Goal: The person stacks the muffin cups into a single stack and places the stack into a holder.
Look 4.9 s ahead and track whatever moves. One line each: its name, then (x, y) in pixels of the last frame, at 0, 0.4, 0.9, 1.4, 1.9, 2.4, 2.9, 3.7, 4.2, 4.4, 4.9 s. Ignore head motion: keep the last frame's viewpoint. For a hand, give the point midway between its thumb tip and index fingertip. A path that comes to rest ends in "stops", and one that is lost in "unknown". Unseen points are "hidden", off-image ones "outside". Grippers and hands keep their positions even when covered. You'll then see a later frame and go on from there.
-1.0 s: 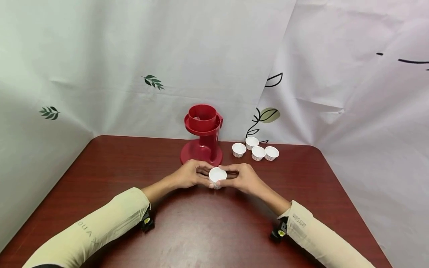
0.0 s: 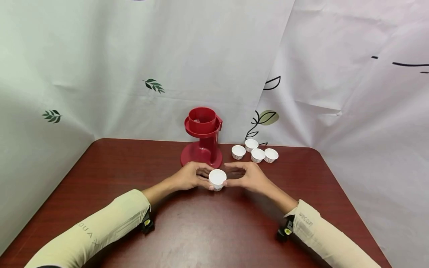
white paper muffin cup: (271, 155) (271, 155) (271, 155) (271, 155) (271, 155) (271, 155) (271, 155) (273, 154) (273, 150) (272, 148) (265, 147)
right hand: (220, 176) (231, 168) (246, 157) (258, 149) (265, 146) (273, 148) (269, 155) (268, 154) (269, 150) (268, 148) (261, 147)

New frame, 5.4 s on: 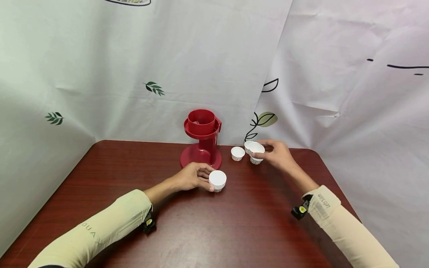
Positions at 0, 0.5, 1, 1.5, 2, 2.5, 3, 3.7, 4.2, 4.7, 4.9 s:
white paper muffin cup: (257, 150) (247, 153) (237, 158) (229, 163) (223, 166) (219, 173) (218, 177) stops
right hand: (253, 150) (243, 154) (233, 159) (225, 164) (217, 168) (214, 174) (213, 178) stops

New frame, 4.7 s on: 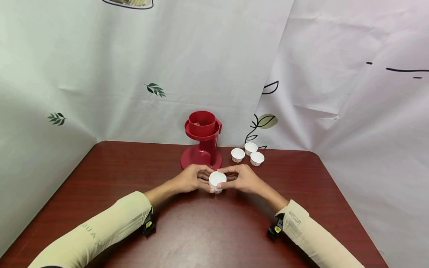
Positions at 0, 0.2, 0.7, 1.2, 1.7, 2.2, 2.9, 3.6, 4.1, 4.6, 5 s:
white paper muffin cup: (257, 159) (257, 159) (257, 159) (257, 159) (257, 159) (257, 159) (259, 157) (253, 156) (244, 157) (230, 163) (221, 172)
right hand: (215, 181) (215, 179) (236, 163) (258, 151) (259, 155) (253, 159) (255, 157) (250, 156) (240, 158) (226, 164) (216, 174)

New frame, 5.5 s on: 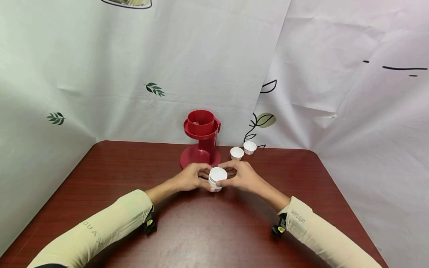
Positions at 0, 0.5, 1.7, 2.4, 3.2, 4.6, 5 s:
right hand: (213, 178) (214, 179) (217, 175) (237, 154) (233, 155) (233, 156) (230, 159)

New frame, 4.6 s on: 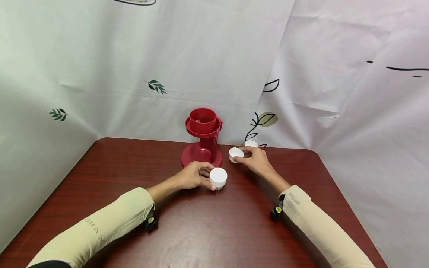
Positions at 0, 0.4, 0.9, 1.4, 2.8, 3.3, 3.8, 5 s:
white paper muffin cup: (236, 155) (234, 157) (226, 162) (221, 169) (218, 176) stops
right hand: (234, 154) (231, 158) (225, 164) (218, 171) (216, 178) (217, 173) (230, 155) (249, 142)

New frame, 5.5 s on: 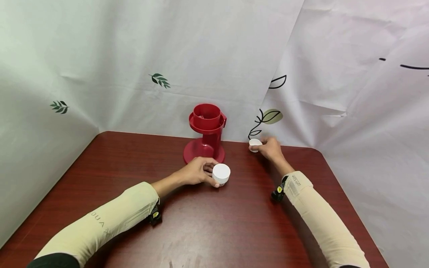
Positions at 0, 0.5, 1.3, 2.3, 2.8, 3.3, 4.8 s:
white paper muffin cup: (255, 145) (254, 145) (241, 149) (228, 160) (223, 169) (222, 171) (220, 171)
right hand: (251, 148) (250, 145) (237, 149) (223, 160) (219, 169) stops

